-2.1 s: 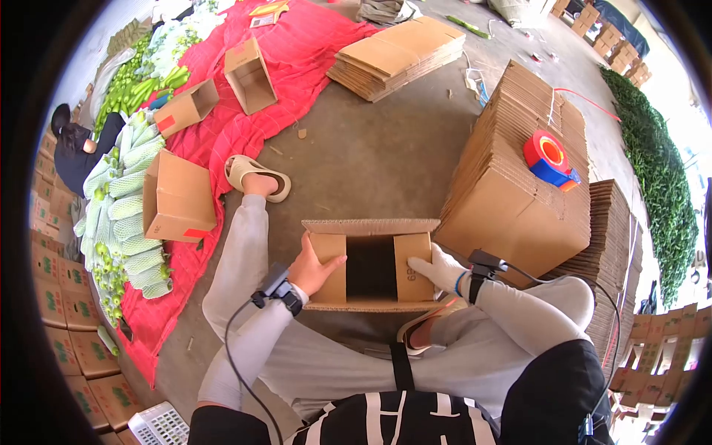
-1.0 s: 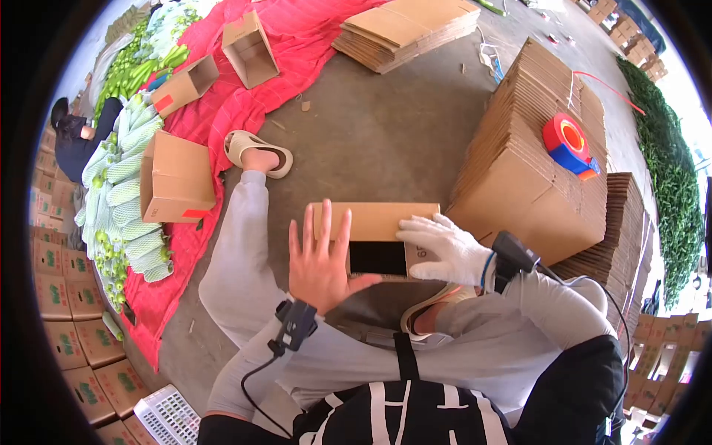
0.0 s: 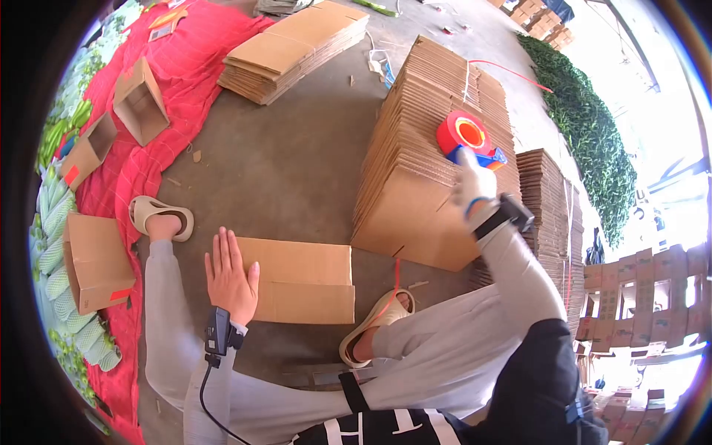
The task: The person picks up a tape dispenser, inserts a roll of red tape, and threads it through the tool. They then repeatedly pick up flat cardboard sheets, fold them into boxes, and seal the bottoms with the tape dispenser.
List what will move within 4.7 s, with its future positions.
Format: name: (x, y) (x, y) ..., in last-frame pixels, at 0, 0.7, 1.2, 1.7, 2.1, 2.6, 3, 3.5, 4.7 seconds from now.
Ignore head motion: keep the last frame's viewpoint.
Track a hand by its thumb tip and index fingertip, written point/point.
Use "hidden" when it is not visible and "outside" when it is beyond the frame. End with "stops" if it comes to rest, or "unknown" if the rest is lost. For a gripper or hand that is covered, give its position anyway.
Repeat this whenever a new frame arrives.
brown cardboard box: (291, 281) (264, 295) (234, 314) (234, 314) (234, 314) (295, 272) (277, 292) (305, 276) (292, 263)
blue tape dispenser with red tape: (468, 140) (348, 232) (298, 281) (288, 283) (275, 283) (312, 260) (274, 281) (339, 285) (363, 274)
left hand: (253, 264)/(229, 232) (254, 262)/(223, 234) (253, 269)/(224, 242) (272, 297)/(273, 273) (172, 262)/(185, 251) (234, 259)/(242, 260) (241, 252)/(218, 227) (263, 252)/(242, 223) (219, 274)/(196, 260)
right hand: (456, 150)/(450, 169) (354, 226)/(352, 203) (310, 304)/(307, 256) (301, 303)/(301, 262) (294, 311)/(291, 264) (291, 308)/(288, 268) (291, 307)/(288, 268) (362, 303)/(355, 269) (337, 279)/(361, 249)

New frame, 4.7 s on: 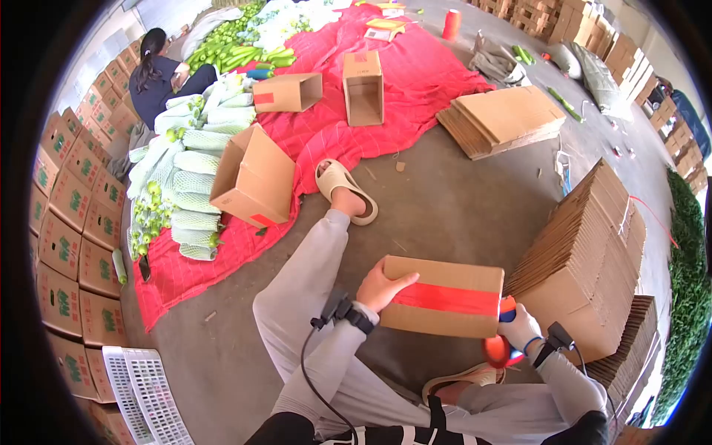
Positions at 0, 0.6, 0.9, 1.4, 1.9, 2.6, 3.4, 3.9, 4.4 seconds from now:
brown cardboard box: (441, 297) (446, 82) (285, 116) stops
blue tape dispenser with red tape: (504, 333) (560, 246) (613, 263) stops
brown cardboard box: (565, 319) (565, 319) (565, 319) (566, 337) (549, 336) (479, 312) (456, 289) (449, 290) (445, 289)
left hand: (412, 272)/(390, 249) (445, 248)/(448, 234) (567, 274)/(552, 255) (558, 300)/(536, 286) (547, 298)/(520, 287) (450, 273)/(443, 244) (400, 286)/(399, 249) (431, 328)/(413, 299) (442, 294)/(422, 270)
right hand: (490, 326)/(512, 314) (581, 245)/(595, 221) (629, 266)/(616, 270) (599, 360)/(612, 340) (569, 367)/(572, 361) (512, 347)/(509, 338) (500, 309)/(506, 299) (492, 298)/(493, 284) (469, 302)/(473, 291)

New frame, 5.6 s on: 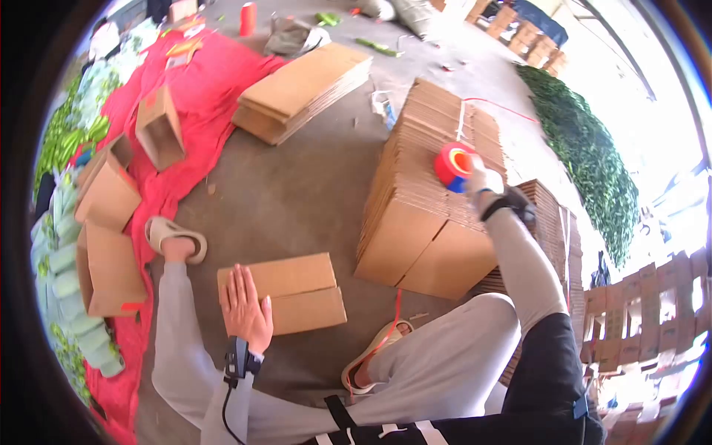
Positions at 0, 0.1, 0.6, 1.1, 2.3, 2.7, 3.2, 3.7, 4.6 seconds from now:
blue tape dispenser with red tape: (457, 168) (462, 168) (417, 156) (283, 294) (237, 298) (232, 300) (269, 292) (403, 278) (370, 306)
brown cardboard box: (283, 295) (280, 295) (271, 300) (266, 302) (301, 294) (279, 304) (290, 297) (308, 290) (277, 298)
left hand: (266, 299)/(244, 267) (264, 298)/(243, 266) (263, 298)/(240, 268) (261, 298)/(240, 272) (244, 293)/(246, 294) (233, 295)/(228, 279) (245, 292)/(235, 278) (256, 287)/(250, 278) (225, 275)/(215, 262)
right hand: (463, 171)/(460, 178) (473, 161)/(464, 173) (422, 158)/(418, 153) (295, 312)/(278, 276) (247, 316)/(233, 287) (243, 316)/(231, 288) (289, 305)/(280, 277) (411, 291)/(403, 269) (374, 314)/(370, 297)

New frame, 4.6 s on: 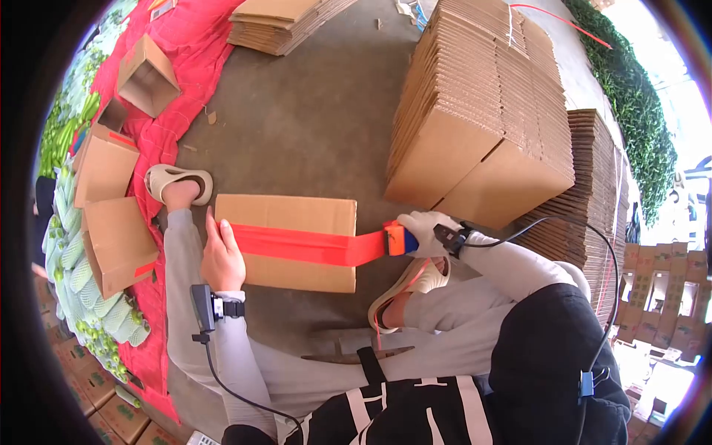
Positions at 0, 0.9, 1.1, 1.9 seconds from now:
blue tape dispenser with red tape: (403, 238) (399, 255) (310, 251) (554, 120)
brown cardboard box: (286, 243) (262, 252) (153, 268) hidden
left hand: (223, 221)/(211, 206) (205, 237)/(208, 241) (118, 288)/(116, 276) (438, 182)/(447, 142)
right hand: (407, 248)/(403, 227) (365, 251)/(372, 230) (270, 233)/(295, 194) (573, 115)/(564, 112)

